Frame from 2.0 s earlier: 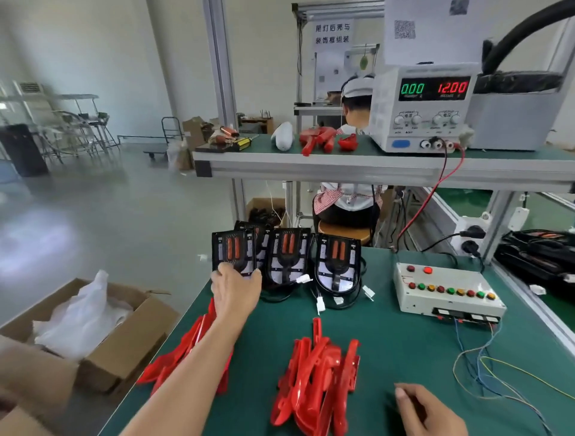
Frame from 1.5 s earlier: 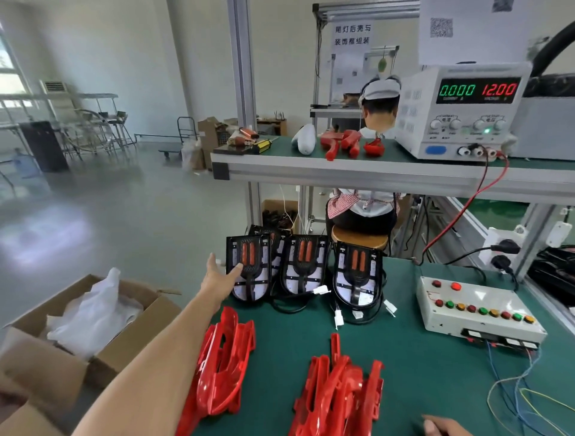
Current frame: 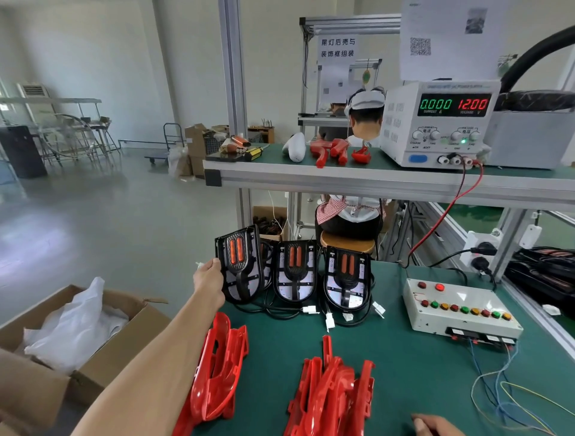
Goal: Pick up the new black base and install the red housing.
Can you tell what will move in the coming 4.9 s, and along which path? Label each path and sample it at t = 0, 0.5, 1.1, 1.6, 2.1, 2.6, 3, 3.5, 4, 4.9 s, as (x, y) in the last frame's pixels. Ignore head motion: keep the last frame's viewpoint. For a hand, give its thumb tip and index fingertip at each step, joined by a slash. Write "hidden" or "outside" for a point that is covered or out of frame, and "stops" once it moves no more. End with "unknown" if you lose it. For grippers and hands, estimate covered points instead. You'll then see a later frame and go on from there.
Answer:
black tail light base with cable: hidden hidden (276, 239) (368, 273) outside outside outside outside stops
curved red housing piece: hidden hidden hidden (365, 350) (439, 345) hidden hidden hidden hidden outside

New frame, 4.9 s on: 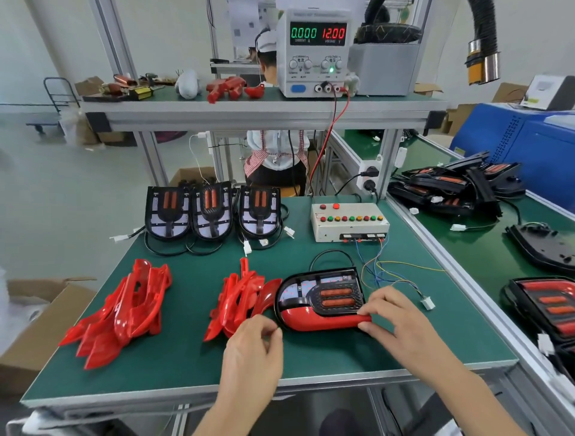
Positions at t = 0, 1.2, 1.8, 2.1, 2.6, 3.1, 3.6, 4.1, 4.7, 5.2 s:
black tail light base with cable: (321, 298) (323, 296) (328, 295) (318, 290) (316, 282) (316, 275) (319, 269) (321, 275) stops
curved red housing piece: (316, 321) (316, 317) (323, 316) (312, 311) (312, 303) (310, 298) (312, 288) (310, 294) stops
left hand: (276, 332)/(278, 336) (301, 314)/(280, 292) (314, 306)/(293, 293) (304, 295)/(289, 284) (298, 289)/(290, 276) (296, 281)/(291, 270) (298, 284)/(299, 275) (300, 287)/(305, 279) (307, 288)/(302, 274) (309, 289)/(302, 276)
right hand: (361, 329)/(360, 319) (361, 329)/(357, 320) (364, 331)/(359, 317) (355, 326)/(351, 310) (358, 299)/(357, 284) (356, 293)/(340, 283) (359, 290)/(344, 280) (353, 304)/(343, 291) (345, 310)/(339, 298) (342, 313)/(335, 301)

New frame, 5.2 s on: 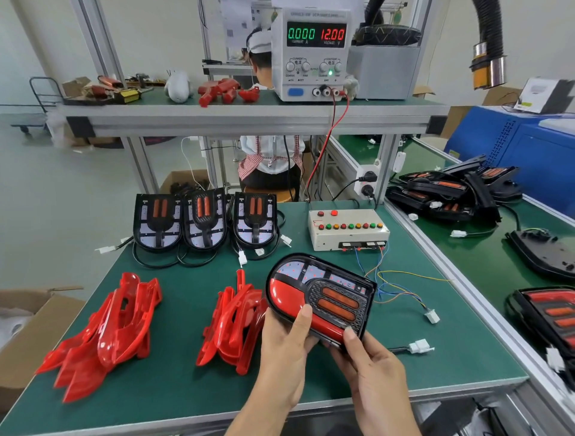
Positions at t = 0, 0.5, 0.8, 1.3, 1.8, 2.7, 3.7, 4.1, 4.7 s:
black tail light base with cable: (322, 297) (319, 304) (320, 306) (326, 302) (337, 317) (325, 321) stops
curved red housing piece: (308, 315) (302, 323) (303, 326) (309, 320) (315, 328) (300, 331) (298, 337) stops
curved red housing piece: hidden hidden hidden hidden hidden (121, 321) (144, 288) (209, 274) (330, 278)
left hand: (310, 308)/(302, 292) (275, 289)/(284, 284) (280, 289)/(287, 285) (286, 295)/(296, 287) (301, 294)/(310, 296) (254, 299)/(250, 312) (147, 285)/(139, 299) (219, 257)/(219, 274) (303, 255)/(296, 276)
right hand: (345, 333)/(337, 320) (339, 341)/(338, 328) (340, 344)/(338, 332) (347, 339)/(342, 330) (352, 358)/(343, 353) (323, 352)/(324, 379) (228, 316)/(232, 322) (240, 269)/(241, 255) (343, 294)/(355, 300)

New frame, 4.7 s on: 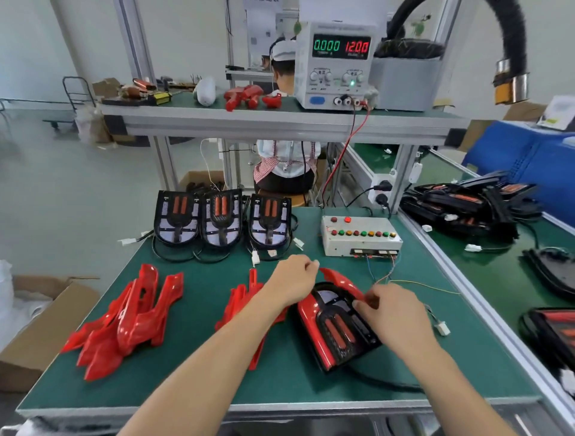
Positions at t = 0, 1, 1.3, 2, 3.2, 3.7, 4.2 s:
black tail light base with cable: (336, 327) (340, 325) (341, 327) (344, 326) (346, 327) (345, 327) (347, 314)
curved red housing piece: (314, 331) (322, 328) (324, 329) (329, 328) (329, 328) (328, 331) (329, 324)
curved red housing piece: (341, 281) (346, 299) (347, 298) (352, 297) (352, 301) (357, 308) (357, 294)
left hand: (315, 258)/(307, 278) (335, 276)/(320, 294) (335, 273)/(325, 289) (337, 278)/(344, 278) (347, 289)/(342, 280) (340, 293)/(337, 282) (337, 281)/(332, 270)
right hand: (353, 298)/(365, 305) (353, 307)/(354, 305) (355, 311)/(360, 307) (360, 313)/(363, 309) (359, 323)/(363, 316) (379, 331)/(380, 325) (382, 308)/(367, 307)

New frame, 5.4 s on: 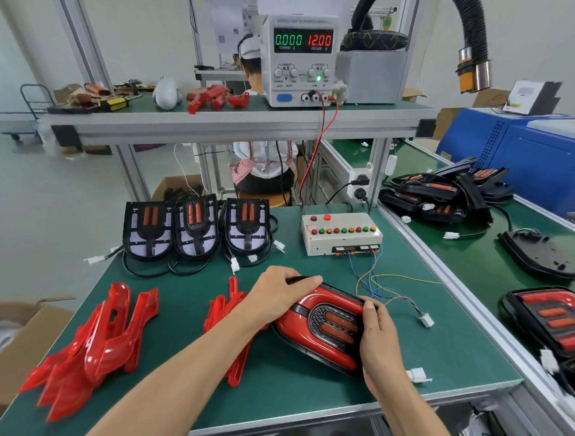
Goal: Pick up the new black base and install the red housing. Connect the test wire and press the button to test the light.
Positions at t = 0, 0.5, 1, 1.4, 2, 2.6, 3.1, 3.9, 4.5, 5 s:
black tail light base with cable: (323, 325) (328, 321) (328, 319) (329, 315) (314, 298) (322, 320) (330, 328) (336, 329) stops
curved red housing piece: (309, 341) (312, 337) (313, 335) (313, 329) (294, 306) (299, 322) (307, 328) (306, 344) stops
curved red housing piece: (334, 300) (336, 296) (338, 296) (339, 290) (327, 276) (339, 304) (350, 323) (356, 330) stops
left hand: (322, 276)/(309, 294) (313, 274)/(309, 293) (307, 284)/(310, 290) (301, 277)/(309, 287) (289, 249)/(293, 264) (310, 260)/(314, 272) (332, 271)/(321, 290) (389, 269)/(384, 268) (432, 311)/(436, 311) (421, 298)/(430, 305)
right hand: (366, 301)/(351, 298) (371, 300)/(353, 301) (372, 300)/(354, 301) (375, 299)/(358, 302) (409, 352)/(422, 364) (403, 332)/(403, 331) (449, 316)/(435, 323) (450, 327)/(450, 313) (443, 326)/(444, 326) (426, 322)/(429, 316)

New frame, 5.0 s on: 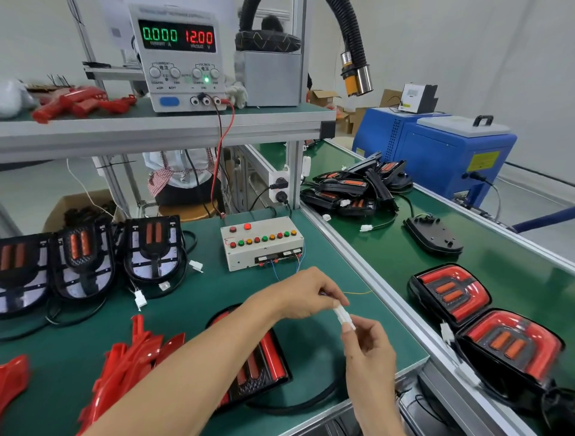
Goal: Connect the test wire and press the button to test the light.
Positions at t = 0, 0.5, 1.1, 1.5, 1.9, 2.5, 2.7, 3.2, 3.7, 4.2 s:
black tail light base with cable: (254, 360) (254, 360) (254, 360) (254, 360) (254, 360) (241, 356) (240, 356) (253, 315) (259, 308) (259, 305)
curved red housing piece: (223, 394) (223, 394) (223, 394) (223, 394) (223, 394) (216, 362) (216, 363) (230, 315) (236, 305) (235, 304)
curved red housing piece: (273, 355) (273, 355) (273, 355) (273, 355) (273, 355) (263, 340) (263, 339) (277, 307) (283, 301) (284, 300)
test wires with white connector: (341, 312) (334, 311) (327, 320) (324, 322) (321, 321) (326, 333) stops
left hand: (337, 301)/(346, 305) (326, 309)/(334, 304) (316, 314)/(314, 312) (318, 321)/(309, 317) (314, 319)/(308, 313) (261, 262)/(261, 267) (237, 260)/(228, 274) (216, 255)/(229, 249) (221, 262)/(238, 243) (220, 266)/(237, 244)
right hand: (344, 324)/(345, 318) (337, 320)/(338, 316) (329, 330)/(331, 324) (328, 338)/(328, 333) (326, 333)/(325, 329) (268, 341)/(292, 368) (267, 352)/(273, 363) (276, 340)/(278, 329) (277, 336)/(281, 323) (279, 334)/(282, 320)

